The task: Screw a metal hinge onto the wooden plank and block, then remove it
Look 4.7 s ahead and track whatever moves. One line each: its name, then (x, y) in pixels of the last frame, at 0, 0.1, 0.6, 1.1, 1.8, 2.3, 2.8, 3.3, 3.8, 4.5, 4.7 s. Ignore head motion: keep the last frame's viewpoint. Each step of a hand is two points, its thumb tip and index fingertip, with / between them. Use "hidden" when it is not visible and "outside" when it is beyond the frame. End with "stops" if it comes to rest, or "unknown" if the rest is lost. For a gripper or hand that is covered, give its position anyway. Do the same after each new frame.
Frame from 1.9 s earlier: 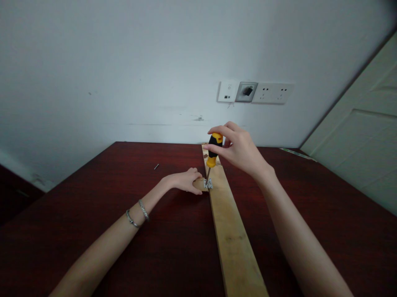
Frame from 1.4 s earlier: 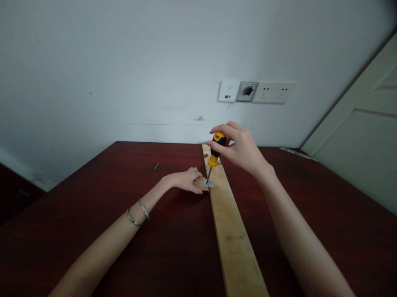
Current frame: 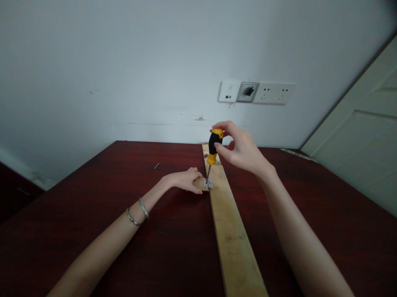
right hand: (217, 145)/(212, 130) (214, 146)/(212, 133) (216, 146)/(210, 133) (215, 149)/(208, 128) (207, 148)/(208, 132) (206, 147)/(207, 132) (204, 147)/(206, 133) (205, 147)/(205, 133) (204, 150)/(204, 132) (208, 146)/(206, 124) (205, 148)/(205, 131)

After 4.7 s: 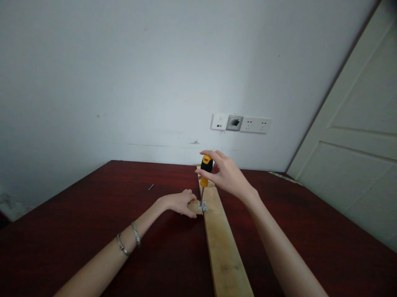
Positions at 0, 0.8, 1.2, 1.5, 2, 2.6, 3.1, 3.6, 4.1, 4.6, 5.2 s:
right hand: (200, 170)/(200, 155) (206, 167)/(202, 153) (205, 168)/(202, 157) (203, 167)/(204, 158) (204, 167)/(203, 157) (208, 169)/(205, 156) (207, 170)/(202, 155) (202, 169)/(200, 156) stops

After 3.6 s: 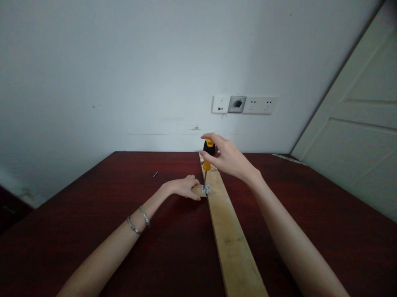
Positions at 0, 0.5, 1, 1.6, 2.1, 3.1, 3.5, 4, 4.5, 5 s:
yellow and black screwdriver: (207, 163) (207, 163) (207, 162) (207, 162) (208, 160) (212, 158) (214, 156) stops
metal screw: hidden hidden hidden hidden hidden (205, 188) (205, 188) (205, 189) (204, 189) (195, 178)
left hand: (201, 201)/(200, 189) (201, 201)/(200, 189) (201, 202)/(200, 189) (200, 201)/(200, 189) (201, 203)/(199, 189) (198, 207)/(201, 187) (204, 193)/(205, 185) (206, 194)/(205, 190) (206, 193)/(206, 192) (194, 184)/(194, 183)
right hand: (203, 153)/(201, 140) (200, 154)/(200, 141) (202, 153)/(200, 140) (202, 152)/(201, 139) (206, 150)/(204, 135) (209, 146)/(208, 132) (212, 144)/(212, 130) (212, 143)/(211, 130) (212, 144)/(211, 130) (216, 142)/(215, 127)

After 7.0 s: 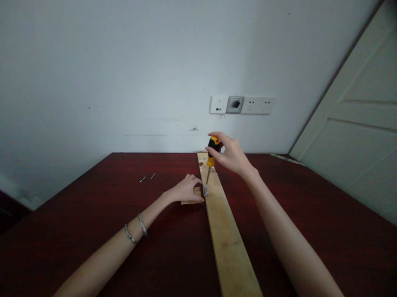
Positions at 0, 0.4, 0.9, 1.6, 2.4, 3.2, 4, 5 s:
right hand: (208, 149)/(207, 137) (209, 148)/(208, 136) (206, 151)/(204, 139) (206, 151)/(205, 139) (202, 153)/(208, 143) (206, 153)/(207, 143) (212, 153)/(205, 138) (210, 157)/(202, 140)

